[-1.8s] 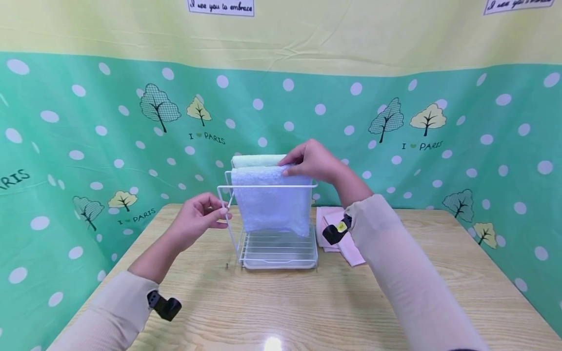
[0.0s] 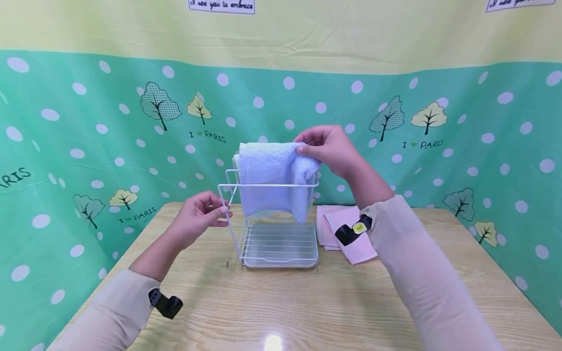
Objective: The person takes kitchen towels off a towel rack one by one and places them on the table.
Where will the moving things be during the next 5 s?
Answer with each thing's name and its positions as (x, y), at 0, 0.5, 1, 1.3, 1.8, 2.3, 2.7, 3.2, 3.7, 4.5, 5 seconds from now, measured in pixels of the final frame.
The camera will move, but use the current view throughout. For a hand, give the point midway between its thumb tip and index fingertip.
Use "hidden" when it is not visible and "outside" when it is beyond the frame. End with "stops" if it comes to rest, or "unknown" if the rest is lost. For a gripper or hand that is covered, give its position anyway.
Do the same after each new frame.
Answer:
light blue towel: (278, 178) (280, 168) (283, 153) (289, 145) (305, 131) (336, 123) (356, 119) (368, 136) (374, 153) (379, 179) (383, 200)
right hand: (292, 147) (299, 136) (312, 122) (319, 116) (339, 97) (375, 82) (396, 83) (408, 104) (412, 123) (413, 156) (416, 178)

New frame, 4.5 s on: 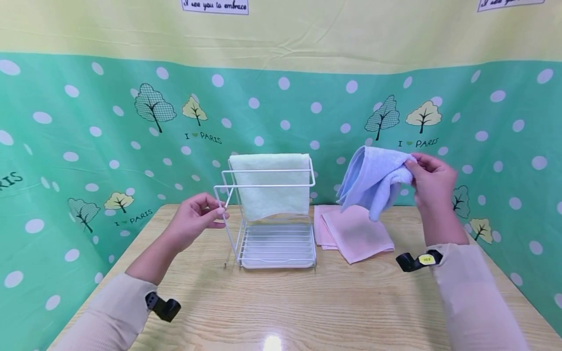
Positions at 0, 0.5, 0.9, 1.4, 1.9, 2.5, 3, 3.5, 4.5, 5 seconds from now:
light blue towel: (374, 178) (379, 199) (390, 210) (404, 213) (413, 221) (420, 232) (424, 237) (426, 239) (414, 234) (411, 232)
right hand: (408, 154) (411, 177) (423, 190) (437, 201) (444, 213) (452, 226) (465, 241) (467, 243) (433, 242) (430, 240)

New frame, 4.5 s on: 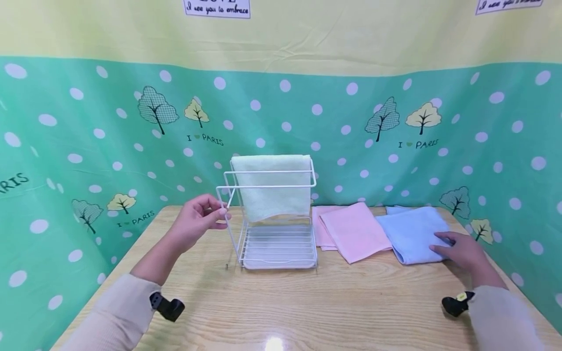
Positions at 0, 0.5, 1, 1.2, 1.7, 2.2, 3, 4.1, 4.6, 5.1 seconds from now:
right hand: (434, 243) (430, 240) (427, 238) (425, 234) (412, 224) (400, 220) (379, 213) (357, 196) (352, 192) (344, 184)

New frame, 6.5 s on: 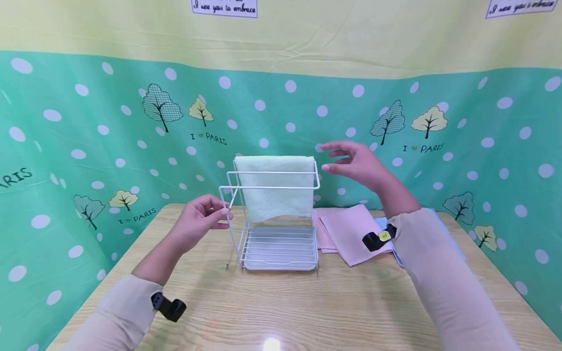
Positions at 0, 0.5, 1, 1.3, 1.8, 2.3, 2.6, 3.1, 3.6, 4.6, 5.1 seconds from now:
light green towel: (277, 187) (277, 187) (277, 187) (277, 187) (277, 187) (275, 187) (276, 186) (280, 180) (280, 167) (291, 156) (297, 153)
right hand: (319, 157) (306, 153) (294, 156) (289, 159) (285, 159) (281, 161) (280, 160) (283, 151) (289, 136) (312, 126) (322, 124)

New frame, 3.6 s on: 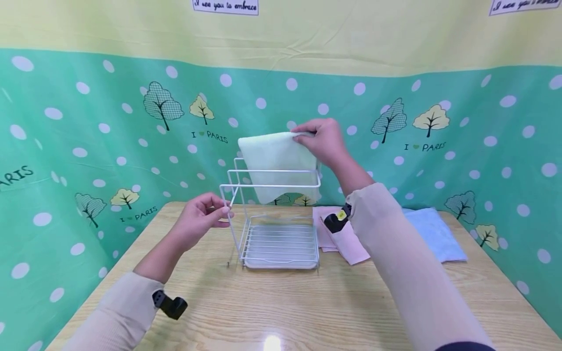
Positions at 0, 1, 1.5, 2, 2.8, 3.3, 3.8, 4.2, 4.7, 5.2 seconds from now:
light green towel: (281, 166) (292, 155) (298, 151) (310, 138) (330, 124) (354, 131) (370, 142) (382, 165) (379, 187) (370, 218)
right hand: (290, 134) (313, 124) (323, 123) (343, 116) (373, 110) (398, 112) (416, 125) (424, 141) (416, 164) (404, 196)

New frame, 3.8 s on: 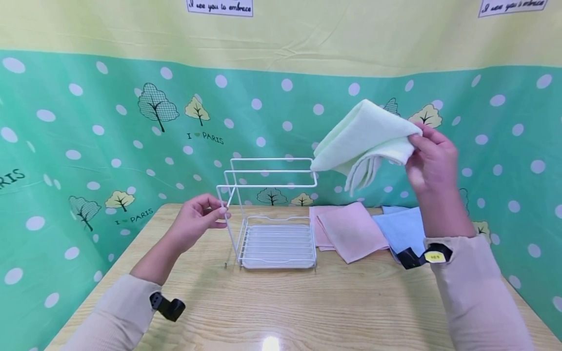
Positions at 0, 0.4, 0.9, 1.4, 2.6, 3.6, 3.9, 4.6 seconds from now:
light green towel: (364, 142) (377, 164) (373, 186) (366, 217) (372, 252) (384, 267) (387, 269) (390, 272)
right hand: (409, 125) (417, 141) (410, 163) (398, 194) (400, 237) (406, 261) (413, 266) (416, 260)

